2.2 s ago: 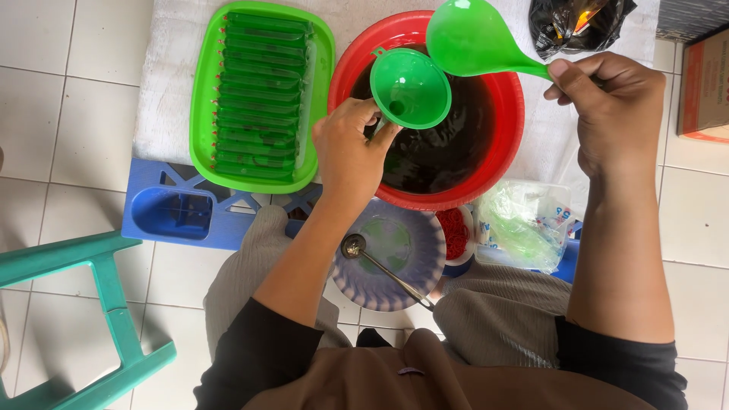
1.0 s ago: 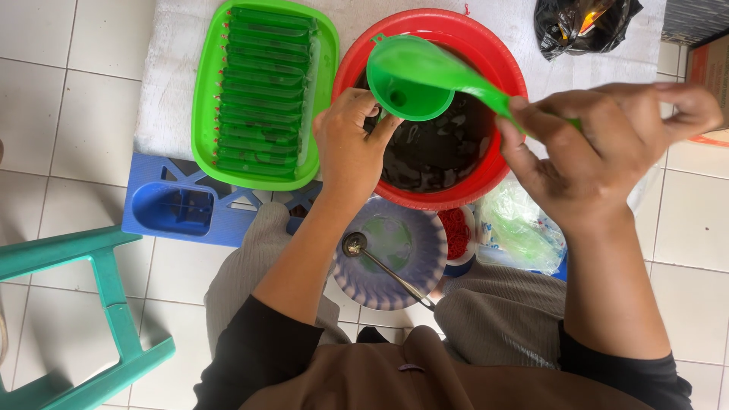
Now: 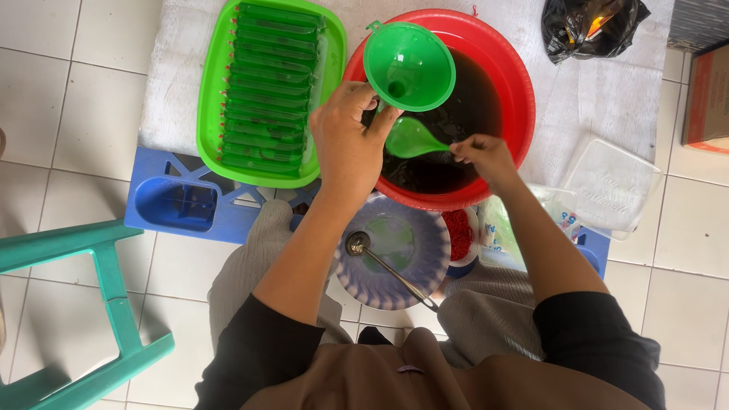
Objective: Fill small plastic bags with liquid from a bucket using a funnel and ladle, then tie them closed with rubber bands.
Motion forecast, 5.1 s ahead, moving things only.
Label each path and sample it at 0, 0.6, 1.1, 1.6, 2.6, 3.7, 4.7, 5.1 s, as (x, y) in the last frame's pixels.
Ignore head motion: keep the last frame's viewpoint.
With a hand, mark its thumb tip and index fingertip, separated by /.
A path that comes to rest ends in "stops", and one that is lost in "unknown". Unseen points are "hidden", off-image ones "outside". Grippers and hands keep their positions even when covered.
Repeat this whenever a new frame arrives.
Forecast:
green plastic ladle: (421, 140) (525, 44) (527, 51) (536, 52) (399, 236) (402, 264) stops
green plastic funnel: (409, 68) (426, 74) (444, 81) (437, 79) (434, 119) (412, 255) (375, 289) (375, 289)
narrow plastic bag of green liquid: (379, 112) hidden hidden hidden (405, 156) (436, 141) (454, 178) (463, 199)
left hand: (400, 103)/(396, 96) (409, 111)/(402, 107) (422, 110)/(411, 111) (415, 111)/(408, 108) (427, 128)/(426, 114) (437, 137)/(441, 129) (430, 145)/(454, 158) (452, 189)/(476, 228)
right hand: (451, 149)/(456, 152) (578, 63)/(582, 75) (571, 77)/(580, 80) (556, 90)/(583, 89) (429, 243)/(418, 228) (414, 253)/(415, 255) (483, 157)/(489, 155) (490, 130)/(490, 133)

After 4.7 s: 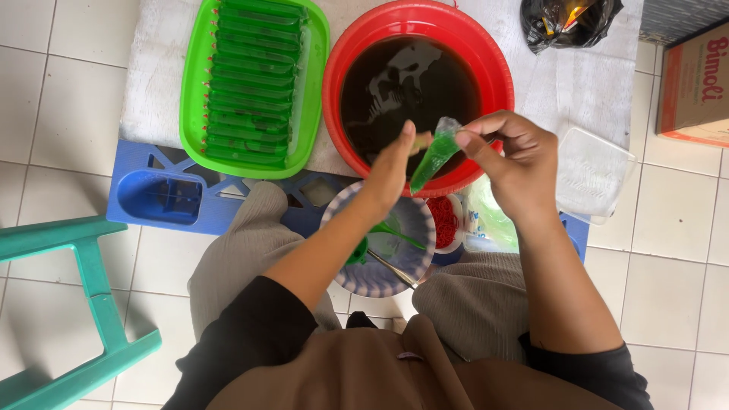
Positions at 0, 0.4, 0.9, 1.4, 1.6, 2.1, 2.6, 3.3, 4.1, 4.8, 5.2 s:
narrow plastic bag of green liquid: (433, 157) (445, 182) (444, 144) (438, 142) (437, 140) (430, 132) (435, 140) (412, 166) (412, 170) (415, 196) (409, 209)
left hand: (409, 126)/(435, 142) (433, 171)/(458, 211) (412, 138)/(433, 146) (446, 119)/(446, 119) (443, 119)/(446, 131) (432, 115)/(446, 113) (448, 134)/(448, 122) (425, 100)/(427, 107) (423, 88)/(426, 94) (433, 116)/(441, 128) (447, 131)/(449, 147)
right hand: (460, 136)/(465, 134) (468, 114)/(468, 116) (472, 129)/(476, 127) (449, 126)/(460, 119) (445, 128)/(456, 123) (446, 117)/(450, 122) (444, 123)/(452, 126) (413, 153)/(406, 148) (407, 162)/(407, 151) (439, 124)/(428, 114) (446, 133)/(444, 137)

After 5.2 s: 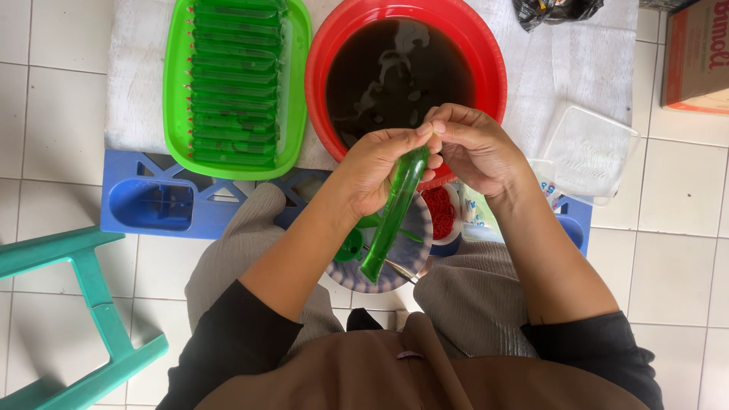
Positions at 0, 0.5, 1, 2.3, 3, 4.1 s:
narrow plastic bag of green liquid: (396, 211) (380, 182) (396, 181) (374, 171) (375, 197) (379, 212)
red rubber band: hidden hidden hidden hidden (455, 170) (461, 147)
left hand: (431, 127)/(435, 144) (372, 95)/(375, 105) (369, 89)/(378, 99) (387, 91)/(397, 101) (417, 116)/(424, 123) (435, 143)/(438, 150)
right hand: (430, 129)/(429, 133) (418, 139)/(417, 115) (401, 177)/(372, 196) (445, 219)/(449, 224) (455, 173)/(455, 161) (455, 132)/(452, 126)

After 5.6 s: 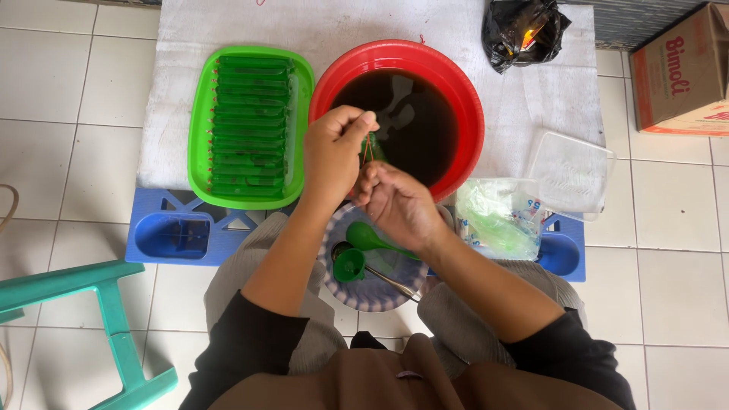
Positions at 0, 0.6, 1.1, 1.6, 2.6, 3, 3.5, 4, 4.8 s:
narrow plastic bag of green liquid: (372, 151) (471, 199) (455, 183) (445, 216) (414, 72) (360, 89) (378, 188) (375, 176) (367, 196)
red rubber band: (368, 150) (438, 113) (434, 106) (439, 114) (412, 155) (417, 155) (410, 150) (375, 158) hidden
left hand: (372, 112)/(376, 123) (405, 112)/(417, 122) (401, 107)/(410, 120) (410, 123)/(415, 136) (441, 123)/(444, 137) (431, 125)/(439, 140) (393, 126)/(399, 133) (372, 143)/(374, 154) (366, 146)/(376, 153)
right hand: (378, 169)/(366, 173) (450, 109)/(465, 108) (465, 105)/(460, 117) (481, 108)/(469, 121) (414, 185)/(409, 201) (418, 197)/(400, 200) (409, 154)/(436, 173) (371, 169)/(370, 149) (373, 193)/(384, 190)

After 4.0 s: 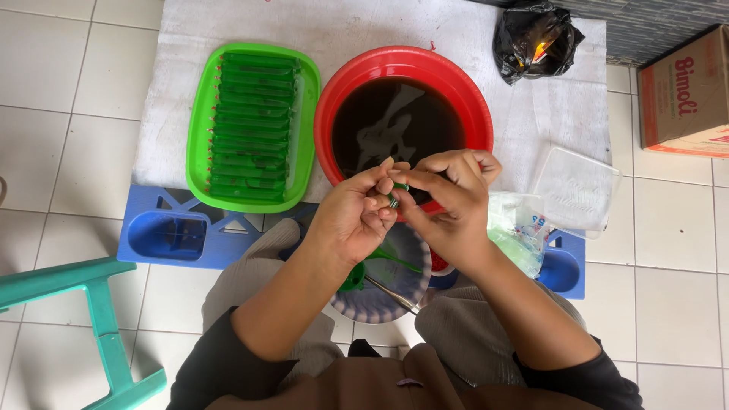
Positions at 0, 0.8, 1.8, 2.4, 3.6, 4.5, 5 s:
narrow plastic bag of green liquid: (394, 196) (381, 212) (387, 175) (394, 176) (401, 170) (411, 182) (412, 173)
red rubber band: (395, 178) hidden (396, 174) (397, 169) hidden (431, 175) (427, 159)
left hand: (392, 161)/(393, 171) (384, 161)/(392, 169) (379, 147)/(384, 161) (389, 155)/(385, 172) (398, 162)/(393, 165) (430, 181)/(432, 151) (423, 175)/(421, 150)
right hand: (392, 190)/(394, 170) (391, 214)/(403, 212) (393, 206)/(415, 207) (416, 175)/(398, 167) (409, 163)/(417, 168) (434, 165)/(444, 160) (436, 158)/(439, 157)

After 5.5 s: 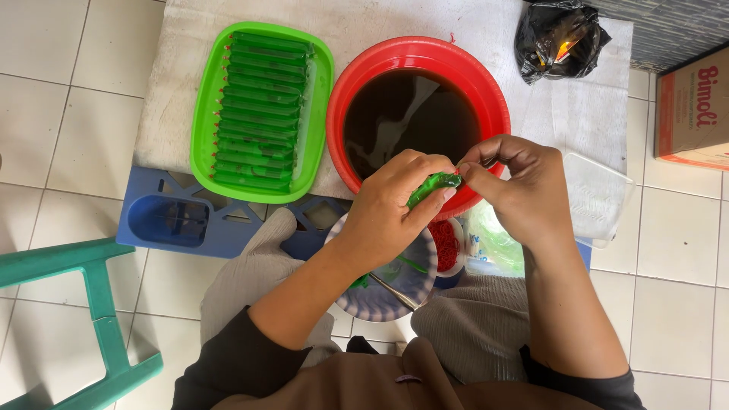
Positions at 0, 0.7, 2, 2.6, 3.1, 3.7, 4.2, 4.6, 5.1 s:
narrow plastic bag of green liquid: (433, 187) (444, 188) (411, 165) (265, 115) (242, 137) (251, 142) stops
red rubber band: (458, 171) hidden (380, 92) (225, 86) (205, 137) (211, 136) (218, 136) stops
left hand: (450, 187)/(459, 165) (442, 196)/(456, 181) (403, 135)/(405, 128) (280, 109)/(274, 121) (255, 148)/(235, 157) (257, 143)/(230, 155) (367, 89)/(351, 71) (437, 217)/(427, 197) (416, 203)/(409, 193)
right hand: (464, 169)/(466, 167) (458, 182)/(464, 183) (424, 193)/(430, 159) (416, 152)/(418, 134) (432, 144)/(431, 130) (447, 123)/(448, 111) (532, 159)/(527, 151) (533, 245)/(530, 245) (538, 250)/(540, 252)

